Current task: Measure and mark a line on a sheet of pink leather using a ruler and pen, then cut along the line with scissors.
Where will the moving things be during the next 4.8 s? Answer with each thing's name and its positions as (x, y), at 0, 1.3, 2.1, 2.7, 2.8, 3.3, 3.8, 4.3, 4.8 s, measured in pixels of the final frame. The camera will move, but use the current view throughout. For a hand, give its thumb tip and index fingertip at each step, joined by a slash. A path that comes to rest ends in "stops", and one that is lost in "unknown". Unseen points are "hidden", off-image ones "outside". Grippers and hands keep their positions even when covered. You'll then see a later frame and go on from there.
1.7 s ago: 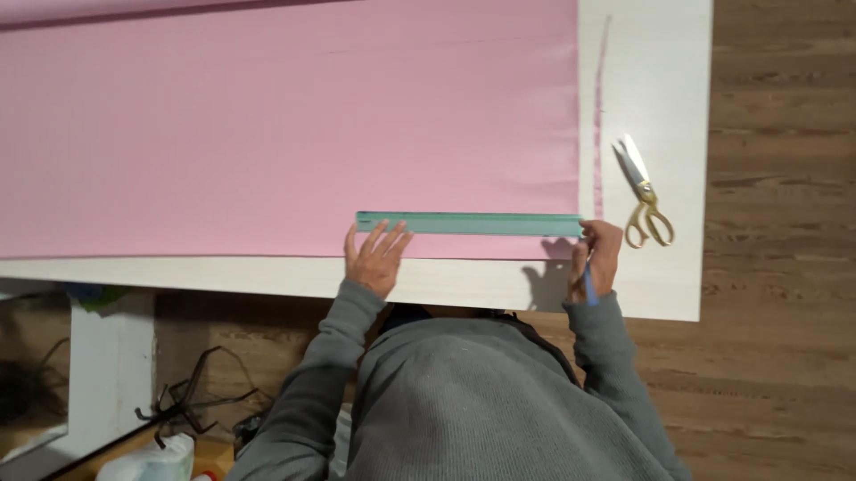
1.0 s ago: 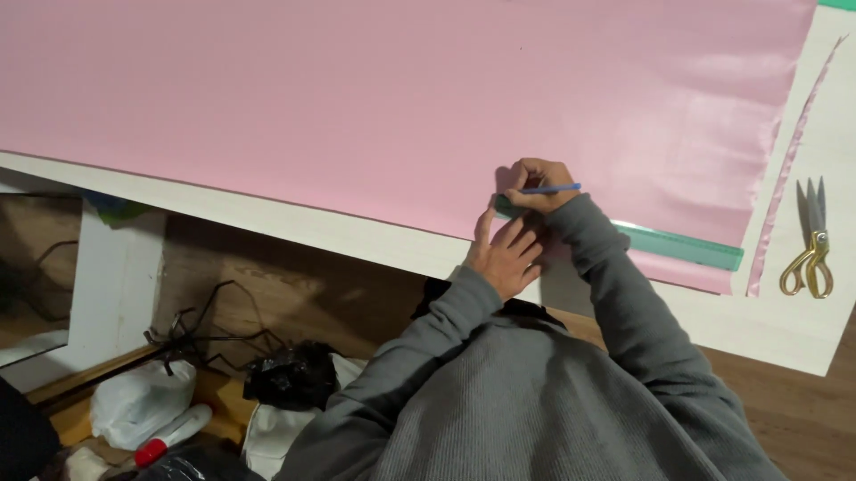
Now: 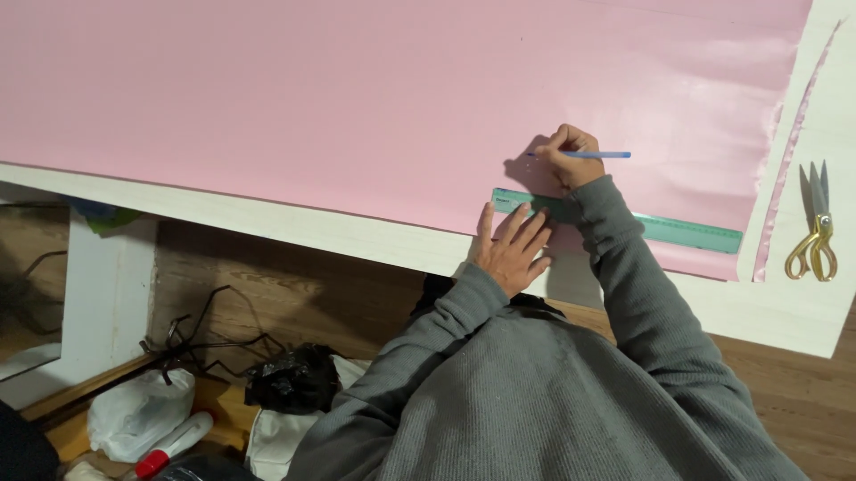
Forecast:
green transparent ruler: (617, 222) (615, 218) (615, 218) (615, 219) (614, 218) (615, 218) (615, 218) (588, 239) (435, 159)
blue pen: (580, 155) (565, 165) (544, 179) (539, 179) (538, 180) (539, 178) (538, 177) (583, 166) (674, 232)
left hand: (549, 261)/(543, 228) (547, 260)/(540, 229) (543, 264)/(532, 236) (544, 264)/(532, 236) (544, 263)/(532, 236) (545, 263)/(530, 239) (545, 263)/(530, 240) (528, 278)/(519, 235) (437, 170)/(414, 93)
right hand: (540, 149)/(554, 154) (526, 164)/(541, 165) (507, 187)/(520, 183) (504, 187)/(515, 183) (504, 187)/(516, 182) (504, 184)/(516, 180) (501, 187)/(514, 184) (543, 161)/(556, 163) (637, 212)/(650, 220)

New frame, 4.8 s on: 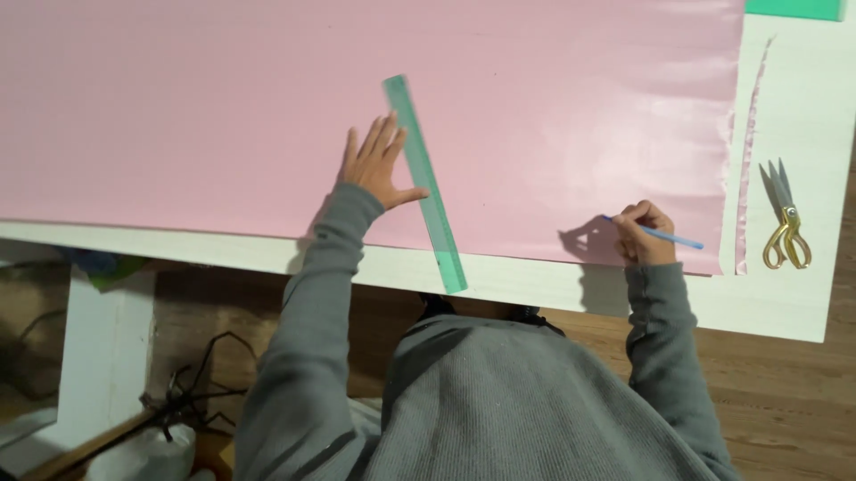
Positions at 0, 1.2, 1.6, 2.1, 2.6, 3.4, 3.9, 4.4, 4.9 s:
green transparent ruler: (425, 184) (476, 146) (476, 146) (475, 142) (470, 139) (474, 135) stops
blue pen: (654, 232) (626, 262) (626, 262) (629, 262) (556, 110) (546, 61) (538, 56) (519, 50) (512, 153)
left hand: (428, 194)/(401, 127) (469, 198)/(477, 116) (469, 198)/(477, 115) (468, 194)/(474, 111) (467, 192)/(471, 109) stops
right hand: (617, 217)/(630, 224) (595, 243)/(605, 249) (594, 243)/(603, 248) (602, 240)/(609, 244) (541, 95)/(550, 96) (531, 44)/(540, 51) (529, 43)/(537, 43) (512, 39)/(518, 44) (500, 142)/(515, 146)

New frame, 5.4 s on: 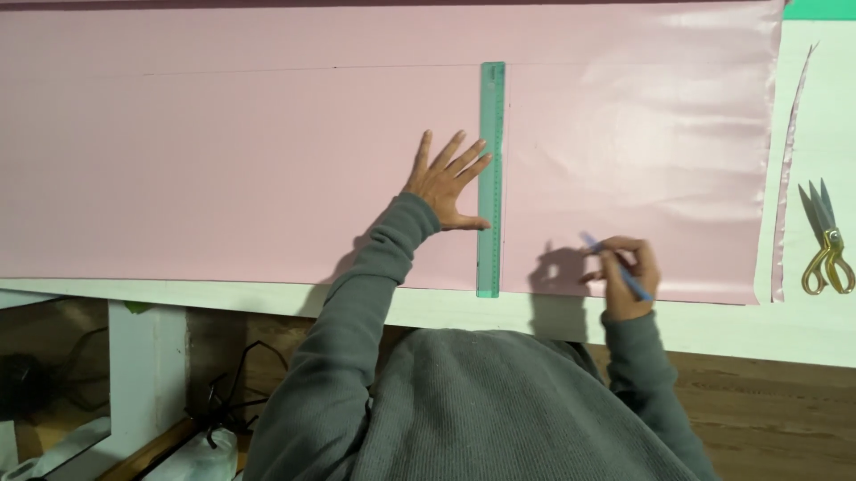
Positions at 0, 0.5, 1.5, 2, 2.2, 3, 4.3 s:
green transparent ruler: (491, 179) (350, 175) (404, 129) (403, 124) (403, 122) (402, 120) (390, 127)
blue pen: (615, 266) (632, 246) (511, 175) (516, 167) (516, 166) (516, 166) (321, 101)
left hand: (486, 230)/(484, 155) (356, 201)/(321, 170) (404, 183)/(386, 142) (389, 168)/(356, 133) (391, 167)/(354, 130) (393, 169)/(353, 130) (349, 193)/(338, 162)
right hand: (603, 256)/(605, 249) (612, 232)/(615, 222) (524, 171)/(507, 145) (525, 162)/(510, 135) (525, 161)/(510, 133) (526, 161)/(510, 132) (302, 109)/(311, 102)

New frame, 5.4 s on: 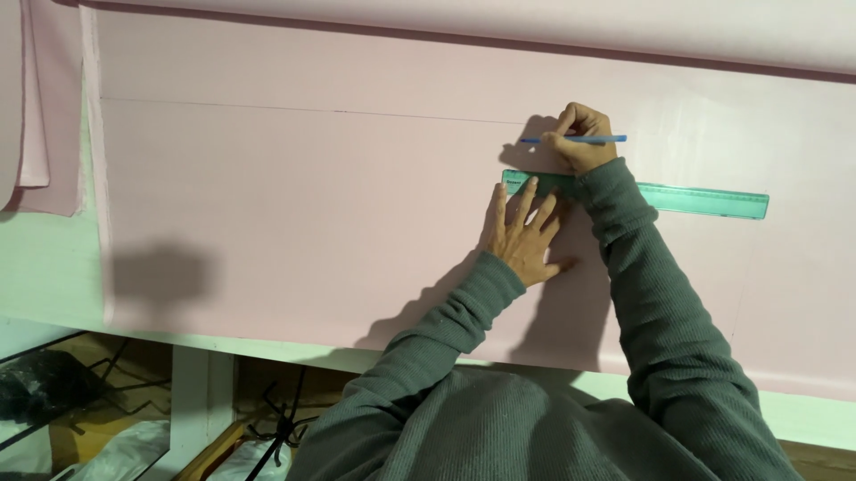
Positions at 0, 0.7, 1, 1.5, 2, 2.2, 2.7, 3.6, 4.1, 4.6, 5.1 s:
green transparent ruler: (635, 195) (625, 192) (627, 191) (627, 190) (627, 189) (627, 190) (626, 188) (619, 346) (621, 341) stops
blue pen: (574, 139) (581, 132) (581, 133) (558, 151) (544, 160) (545, 160) (548, 151) (767, 393) (740, 389) (750, 394) (747, 392)
left hand: (567, 266)/(554, 218) (567, 263)/(553, 206) (566, 263)/(553, 207) (570, 262)/(551, 209) (570, 260)/(548, 208) (573, 260)/(550, 206) (571, 260)/(549, 203) (564, 399)/(554, 344) (569, 395)/(566, 357) stops
right hand: (544, 136)/(561, 140) (555, 124)/(571, 131) (554, 125)/(571, 130) (535, 143)/(550, 145) (518, 165)/(533, 159) (518, 165)/(533, 159) (522, 159)/(537, 154) (768, 358)/(766, 344) (723, 370)/(732, 353) stops

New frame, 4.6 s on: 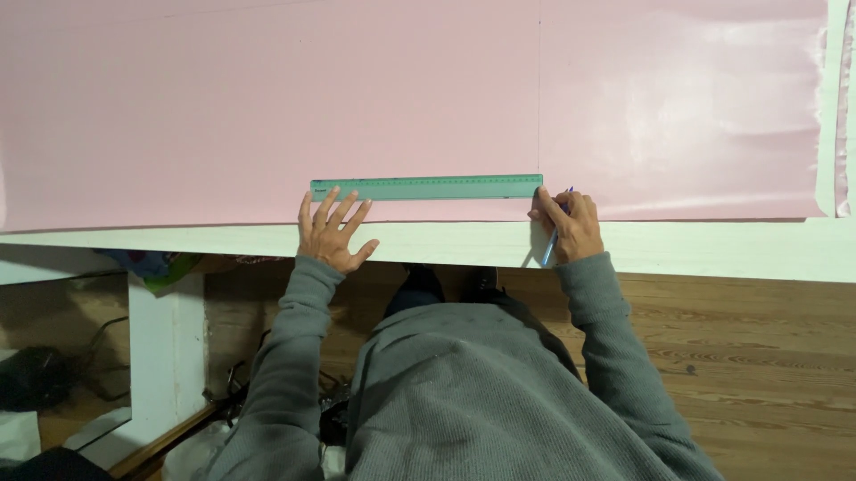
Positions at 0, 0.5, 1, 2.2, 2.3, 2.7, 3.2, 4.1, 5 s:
green transparent ruler: (427, 187) (425, 185) (418, 189) (412, 188) (409, 188) stops
blue pen: (558, 228) (556, 228) (392, 191) (337, 152) (345, 144) (341, 136) (344, 138) (319, 169) (329, 154)
left hand: (377, 240)/(367, 203) (376, 241)/(365, 203) (367, 243)/(354, 200) (367, 249)/(361, 220) stops
right hand: (535, 214)/(541, 190) (534, 213)/(538, 191) (364, 190)/(370, 180) (316, 154)/(325, 152) (321, 145)/(334, 144) (318, 132)/(331, 136) (321, 135)/(334, 138) (299, 177)/(310, 169) (307, 156)/(320, 154)

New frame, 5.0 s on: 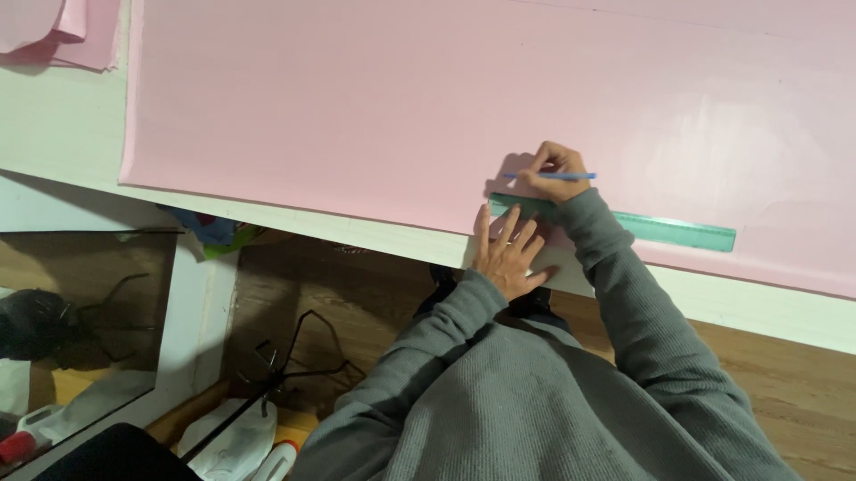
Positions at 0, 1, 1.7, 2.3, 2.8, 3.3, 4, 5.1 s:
green transparent ruler: (613, 223) (492, 115) (498, 118) (498, 120) (498, 119) (499, 116) (499, 112) (379, 194)
blue pen: (550, 175) (671, 235) (653, 208) (647, 211) (640, 203) (571, 63) (546, 64) (549, 262)
left hand: (551, 275)/(537, 238) (488, 141)/(496, 60) (491, 151)/(501, 67) (492, 152)/(502, 67) (493, 152)/(501, 68) (494, 147)/(504, 63) (491, 146)/(503, 60) (372, 218)/(329, 175)
right hand: (522, 171)/(536, 172) (650, 218)/(663, 226) (628, 192)/(640, 199) (625, 194)/(636, 200) (616, 188)/(626, 193) (562, 48)/(568, 47) (536, 47)/(542, 52) (542, 254)/(543, 245)

